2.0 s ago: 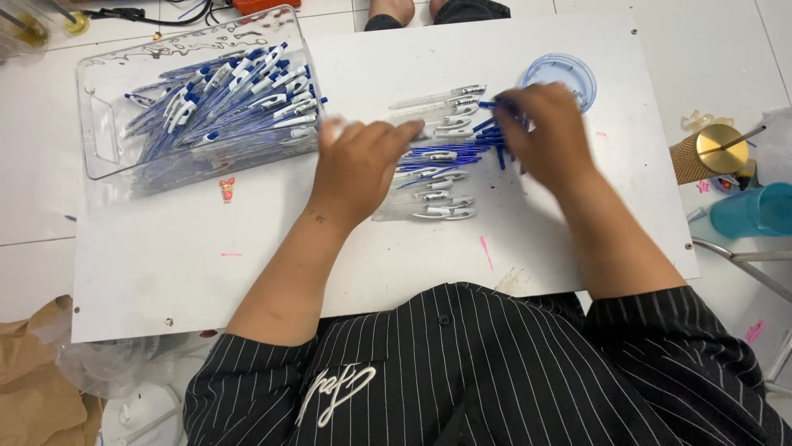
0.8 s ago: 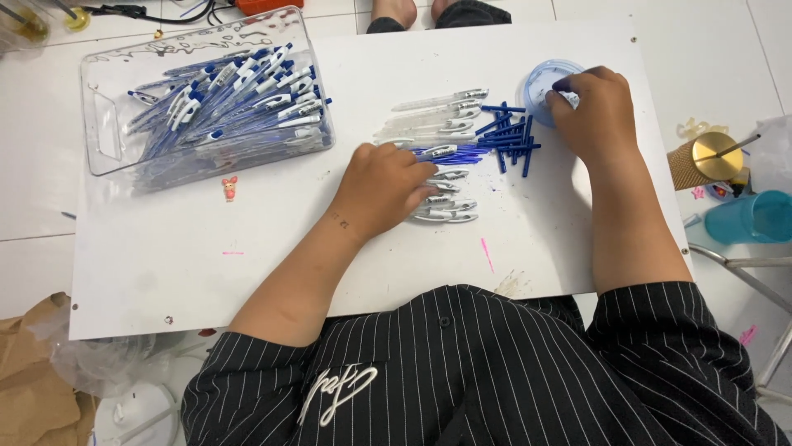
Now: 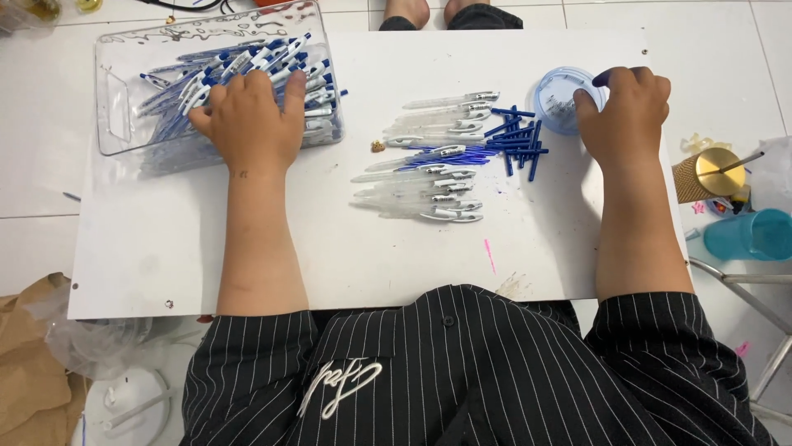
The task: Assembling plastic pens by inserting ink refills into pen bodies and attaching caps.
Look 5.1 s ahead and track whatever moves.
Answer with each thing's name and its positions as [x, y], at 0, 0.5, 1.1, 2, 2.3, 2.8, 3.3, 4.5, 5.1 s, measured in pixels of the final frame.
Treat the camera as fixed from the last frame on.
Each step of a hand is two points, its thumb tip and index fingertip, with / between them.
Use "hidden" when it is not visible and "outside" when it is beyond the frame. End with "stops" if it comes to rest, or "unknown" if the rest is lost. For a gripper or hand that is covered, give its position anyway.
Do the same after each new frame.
clear pen with white clip: [275, 82] [354, 131] [442, 157] [427, 150] [430, 149] [435, 154] [421, 150] [388, 125] [375, 131]
blue pen plunger: hidden [375, 138] [471, 153] [528, 100] [513, 111] hidden hidden hidden hidden
left hand: [296, 69]/[274, 103] [370, 116]/[342, 118] [451, 165]/[448, 147] [409, 149]/[452, 122] [410, 148]/[453, 125] [420, 152]/[459, 134] [406, 145]/[440, 125] [439, 155]/[449, 161] [436, 152]/[450, 153]
right hand: [583, 94]/[597, 85] [523, 114]/[529, 102] [478, 155]/[473, 149] [566, 96]/[550, 106] [540, 127]/[537, 111] [493, 136]/[490, 125] [532, 120]/[525, 111] [464, 176]/[455, 162] [475, 168]/[466, 159]

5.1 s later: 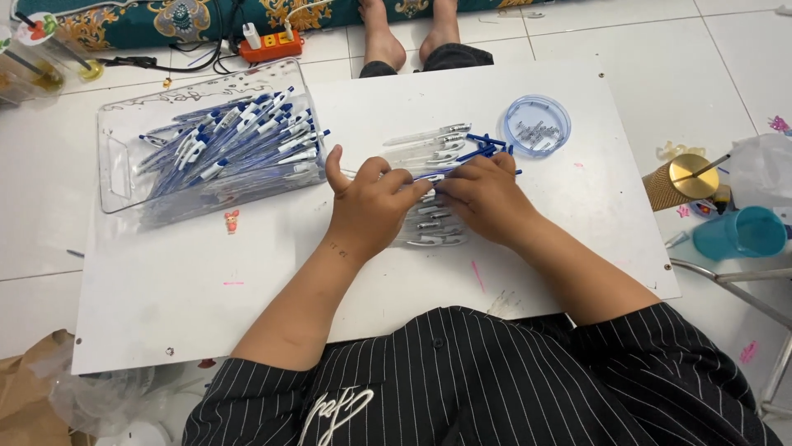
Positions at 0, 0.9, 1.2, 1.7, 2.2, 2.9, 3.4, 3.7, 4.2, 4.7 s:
clear pen with white clip: hidden hidden [270, 94] [280, 78] [427, 185] [423, 186] [424, 188] [411, 189] [423, 186] [391, 181]
blue pen plunger: hidden hidden hidden hidden [455, 183] [452, 186] [486, 141] [503, 134] [483, 140] [483, 140]
left hand: [411, 187]/[423, 187] [352, 151]/[353, 146] [264, 100]/[261, 99] [273, 89]/[260, 85] [424, 208]/[435, 192] [420, 203]/[445, 186] [407, 191]/[440, 171] [394, 188]/[427, 164] [408, 193]/[437, 178] [383, 177]/[408, 157]
right hand: [449, 198]/[439, 190] [556, 115]/[560, 108] [564, 113]/[566, 106] [554, 114]/[564, 102] [458, 182]/[453, 171] [448, 187]/[444, 180] [500, 145]/[496, 147] [526, 120]/[519, 123] [460, 178]/[452, 168] [511, 142]/[501, 135]

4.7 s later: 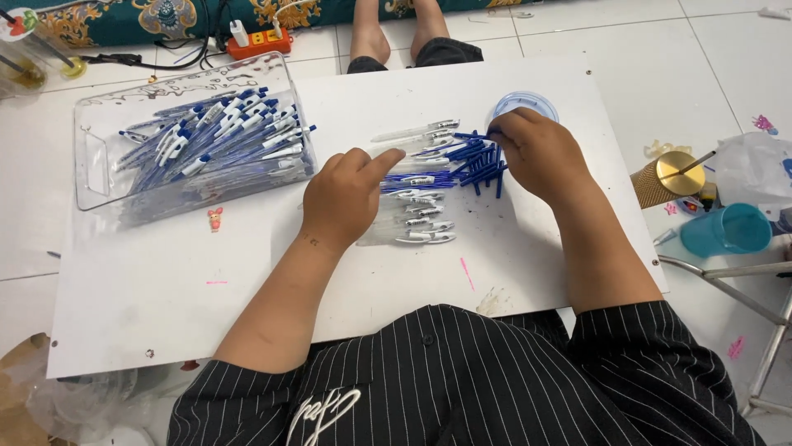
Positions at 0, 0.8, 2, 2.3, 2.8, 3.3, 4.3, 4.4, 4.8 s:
clear pen with white clip: [381, 176] [399, 186] [406, 194] [411, 197] [395, 201] [395, 201] hidden hidden hidden
clear pen with white clip: hidden hidden hidden hidden [255, 98] [255, 80] [426, 170] [421, 171] [411, 175]
blue pen plunger: hidden hidden hidden hidden hidden hidden [452, 156] [470, 132] [479, 134]
left hand: [372, 171]/[397, 151] [410, 191]/[417, 180] [404, 198]/[408, 184] [405, 201]/[407, 186] [268, 107]/[256, 97] [261, 96]/[255, 81] [409, 180]/[436, 157] [402, 180]/[434, 153] [401, 179]/[422, 152]
right hand: [501, 136]/[492, 129] [440, 190]/[430, 172] [504, 124]/[504, 113] [536, 124]/[539, 110] [539, 113]/[544, 107] [529, 110]/[531, 101] [459, 155]/[450, 166] [478, 140]/[468, 149] [501, 146]/[500, 137]

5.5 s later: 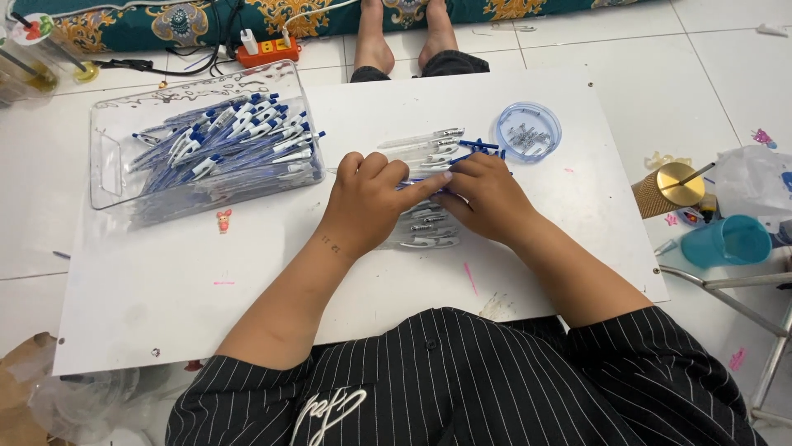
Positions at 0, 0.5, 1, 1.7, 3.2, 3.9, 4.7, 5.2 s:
clear pen with white clip: [415, 185] [414, 183] [413, 177] [375, 152] [369, 150] [417, 186] [399, 187] [399, 187]
blue ink refill: hidden [418, 178] hidden hidden [432, 176] [437, 178] hidden hidden
left hand: [417, 184]/[441, 176] [408, 183]/[421, 186] [406, 179]/[425, 175] [364, 155]/[394, 151] [418, 186]/[425, 193] [402, 197]/[420, 189] [333, 129]/[333, 118] [248, 128]/[252, 117]
right hand: [441, 194]/[441, 189] [441, 196]/[437, 188] [444, 190]/[439, 185] [491, 165]/[480, 157] [440, 197]/[438, 191] [509, 139]/[507, 126] [541, 132]/[543, 121] [530, 135]/[532, 125]

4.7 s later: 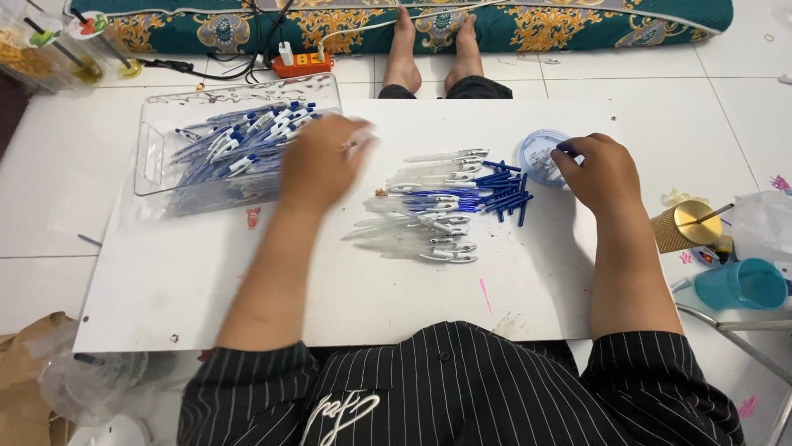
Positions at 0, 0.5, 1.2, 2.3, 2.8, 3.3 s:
clear pen with white clip: hidden [289, 124] [448, 216] [453, 210] [440, 208] [437, 207]
blue pen plunger: hidden hidden [478, 210] [476, 200] [510, 166] [504, 167]
left hand: [365, 140]/[365, 129] [282, 133]/[287, 123] [449, 230]/[462, 203] [446, 220]/[465, 199] [434, 209]/[457, 188] [426, 211]/[450, 187]
right hand: [562, 157]/[564, 147] [551, 159]/[554, 150] [481, 200]/[477, 188] [480, 195]/[473, 198] [527, 163]/[515, 173] [525, 191]/[517, 177]

